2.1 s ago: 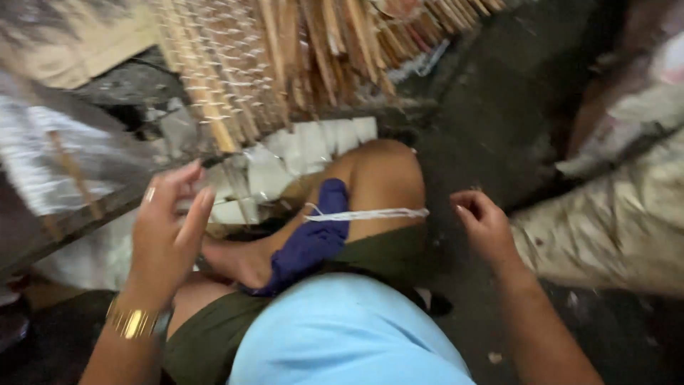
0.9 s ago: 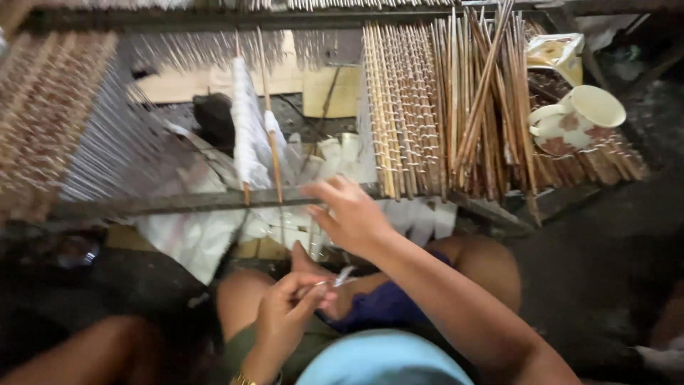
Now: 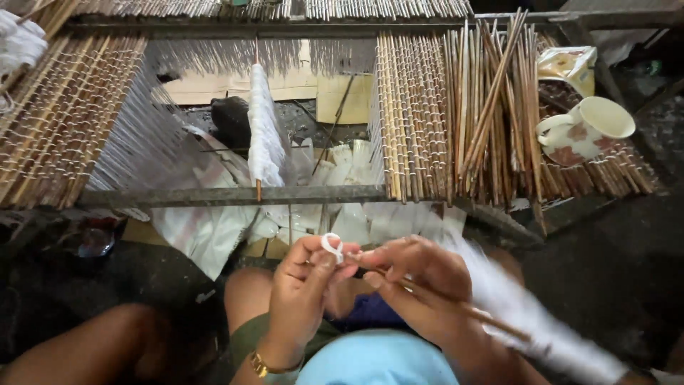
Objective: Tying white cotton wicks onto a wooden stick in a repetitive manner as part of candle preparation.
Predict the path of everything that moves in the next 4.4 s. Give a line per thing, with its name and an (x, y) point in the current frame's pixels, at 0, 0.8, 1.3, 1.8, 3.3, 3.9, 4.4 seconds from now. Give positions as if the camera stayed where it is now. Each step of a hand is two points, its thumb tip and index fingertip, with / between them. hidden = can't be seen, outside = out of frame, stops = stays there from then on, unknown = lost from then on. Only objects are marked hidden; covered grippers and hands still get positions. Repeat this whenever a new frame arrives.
long wooden stick: (502, 326) (450, 305) (333, 254) (421, 293) (378, 246) (369, 242) (361, 237)
large bundle of white cotton wicks: (529, 315) (413, 284) (315, 271) (375, 316) (424, 275) (418, 273) (434, 275)
small bunch of white wick loops: (332, 247) (309, 259) hidden hidden hidden hidden hidden
left hand: (330, 256)/(338, 243) (269, 224)/(273, 221) (302, 246)/(305, 233) (400, 291)/(411, 302) (402, 262)/(406, 257) (393, 261)/(412, 255) (418, 277)/(422, 274)
right hand: (373, 278)/(392, 282) (409, 340)/(386, 297) (450, 359)/(417, 330) (437, 291)/(426, 265) (449, 265)/(436, 254) (433, 265)/(434, 251) (436, 266)/(440, 262)

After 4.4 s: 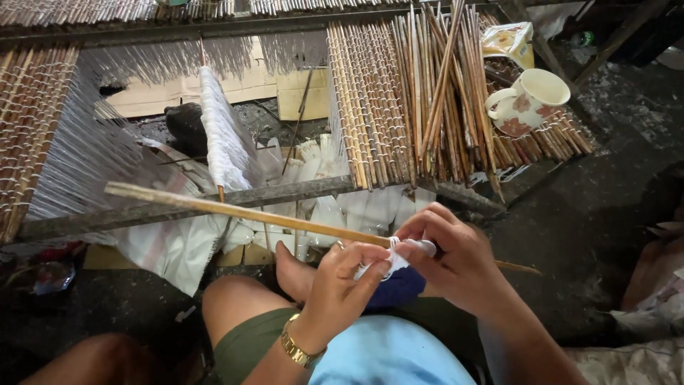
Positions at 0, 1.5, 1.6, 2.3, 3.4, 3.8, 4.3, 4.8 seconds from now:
long wooden stick: (326, 230) (347, 229) (342, 231) (336, 229) (332, 234) (335, 234) (352, 225) (372, 228)
large bundle of white cotton wicks: (402, 257) (386, 263) (386, 263) (393, 256) (396, 265) (386, 262) (381, 259) (403, 265)
left hand: (385, 261)/(389, 257) (351, 246)/(366, 245) (355, 246)/(356, 261) (375, 258)/(381, 261) (377, 258)/(387, 243) (346, 242)/(365, 250) (337, 240)/(350, 245) (322, 235)/(325, 235)
right hand: (400, 247)/(404, 243) (399, 244)/(395, 236) (397, 245)/(394, 238) (401, 245)/(391, 234) (389, 256)/(394, 240) (399, 247)/(403, 243) (403, 243)/(398, 219) (413, 241)/(398, 229)

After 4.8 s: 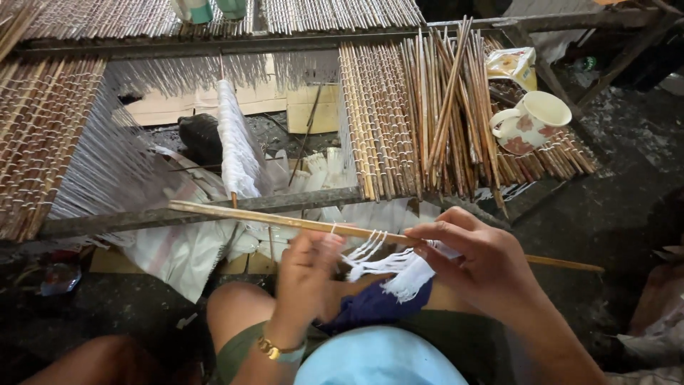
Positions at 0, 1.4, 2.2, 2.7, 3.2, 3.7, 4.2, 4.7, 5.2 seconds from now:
long wooden stick: (383, 236) (418, 196) (336, 227) (316, 225) (283, 221) (291, 224) (303, 214) (301, 216) (312, 225)
large bundle of white cotton wicks: (411, 273) (459, 257) (396, 267) (416, 272) (425, 258) (416, 265) (413, 281) (416, 254) (418, 266)
left hand: (334, 242)/(337, 242) (277, 225)/(297, 250) (361, 233)/(366, 221) (407, 270)/(375, 273) (398, 265)/(408, 260) (392, 260)/(387, 257) (324, 237)/(346, 240) (407, 267)/(396, 255) (359, 247)/(364, 246)
right hand: (422, 250)/(408, 238) (474, 214)/(468, 197) (441, 242)/(424, 234) (422, 249)/(421, 245) (410, 258)/(417, 247) (414, 256)/(421, 242) (414, 248)/(426, 243) (420, 245)/(419, 242) (458, 255)/(430, 235)

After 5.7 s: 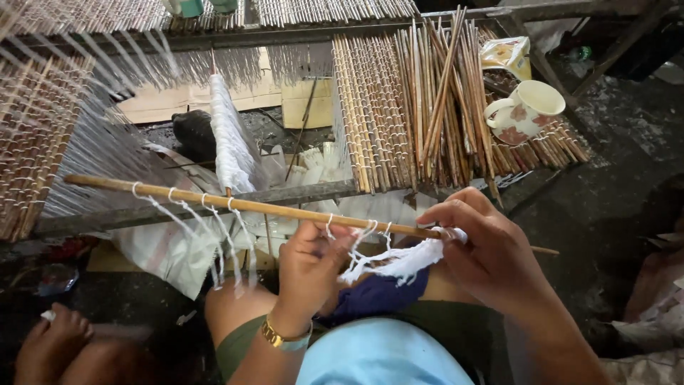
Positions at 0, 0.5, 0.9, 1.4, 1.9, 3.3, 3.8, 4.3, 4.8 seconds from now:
long wooden stick: (312, 216) (310, 202) (362, 201) (383, 177) (272, 204) (239, 193) (228, 203) (231, 206) (226, 200)
large bundle of white cotton wicks: (415, 257) (405, 260) (422, 243) (459, 239) (405, 260) (409, 257) (403, 265) (400, 262) (414, 251)
left hand: (352, 238)/(346, 237) (287, 214)/(307, 234) (279, 209)/(289, 209) (367, 255)/(376, 247) (388, 236)/(399, 218) (395, 242)/(399, 240) (379, 242)/(385, 215) (371, 237)/(390, 240) (400, 258)/(407, 252)
right hand: (453, 245)/(424, 224) (416, 231)/(412, 224) (437, 221)/(435, 210) (475, 202)/(469, 183) (441, 231)/(430, 230) (409, 247)/(422, 229) (416, 238)/(418, 237) (425, 239)/(423, 237) (414, 241)/(418, 227)

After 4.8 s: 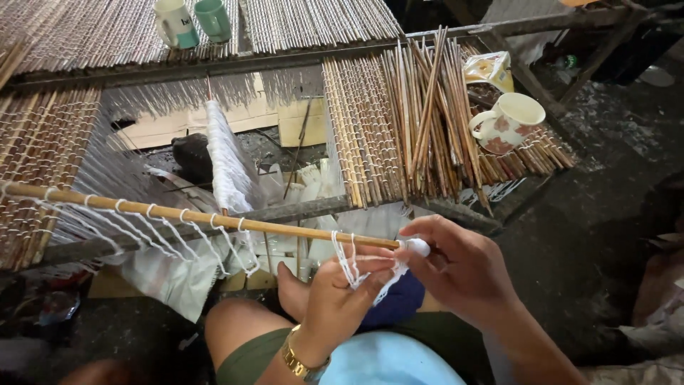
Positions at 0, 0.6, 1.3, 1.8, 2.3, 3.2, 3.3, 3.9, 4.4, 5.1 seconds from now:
long wooden stick: (219, 220) (202, 223) (210, 222) (184, 230) (194, 211) (155, 245) (160, 238) (151, 250) (160, 248) (176, 243)
large bundle of white cotton wicks: (402, 262) (392, 271) (373, 274) (376, 275) (360, 263) (346, 283) (350, 288) (360, 281) (364, 278) (371, 276)
left hand: (389, 270)/(396, 264) (386, 269)/(342, 263) (333, 256)/(340, 258) (310, 255)/(327, 274) (250, 245)/(254, 234) (321, 257)/(340, 239) (339, 263)/(348, 247) (362, 284)/(361, 276) (367, 294)/(358, 275) (353, 287)/(357, 281)
right hand: (401, 253)/(405, 239) (402, 247)/(404, 242) (413, 242)/(391, 233) (395, 248)/(392, 243) (394, 235)/(390, 227) (383, 262)/(366, 250) (385, 259)/(368, 253) (372, 262)/(361, 260) (379, 260)/(362, 258) (361, 276)/(364, 259)

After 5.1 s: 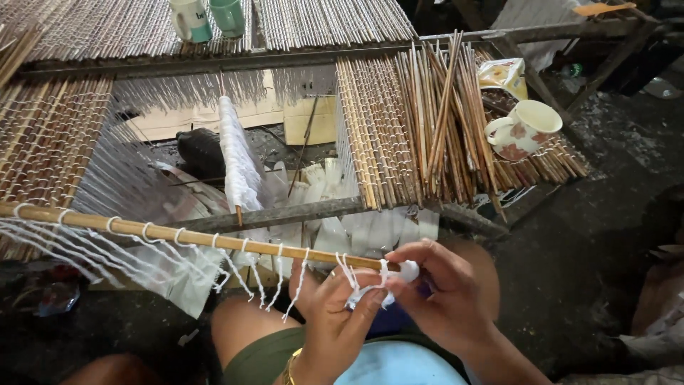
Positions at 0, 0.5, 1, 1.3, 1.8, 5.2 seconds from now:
long wooden stick: (203, 238) (199, 257) (199, 233) (167, 250) (95, 271) (323, 87)
large bundle of white cotton wicks: (398, 278) (396, 284) (384, 288) (377, 280) (453, 289) (451, 301)
left hand: (378, 289)/(381, 282) (381, 287)/(382, 283) (357, 277)/(360, 277) (341, 262)/(358, 256) (288, 261)/(303, 253) (302, 171)/(294, 174)
right hand: (387, 277)/(390, 260) (408, 266)/(394, 262) (406, 264)/(390, 248) (396, 269)/(389, 262) (520, 297)/(523, 286) unknown

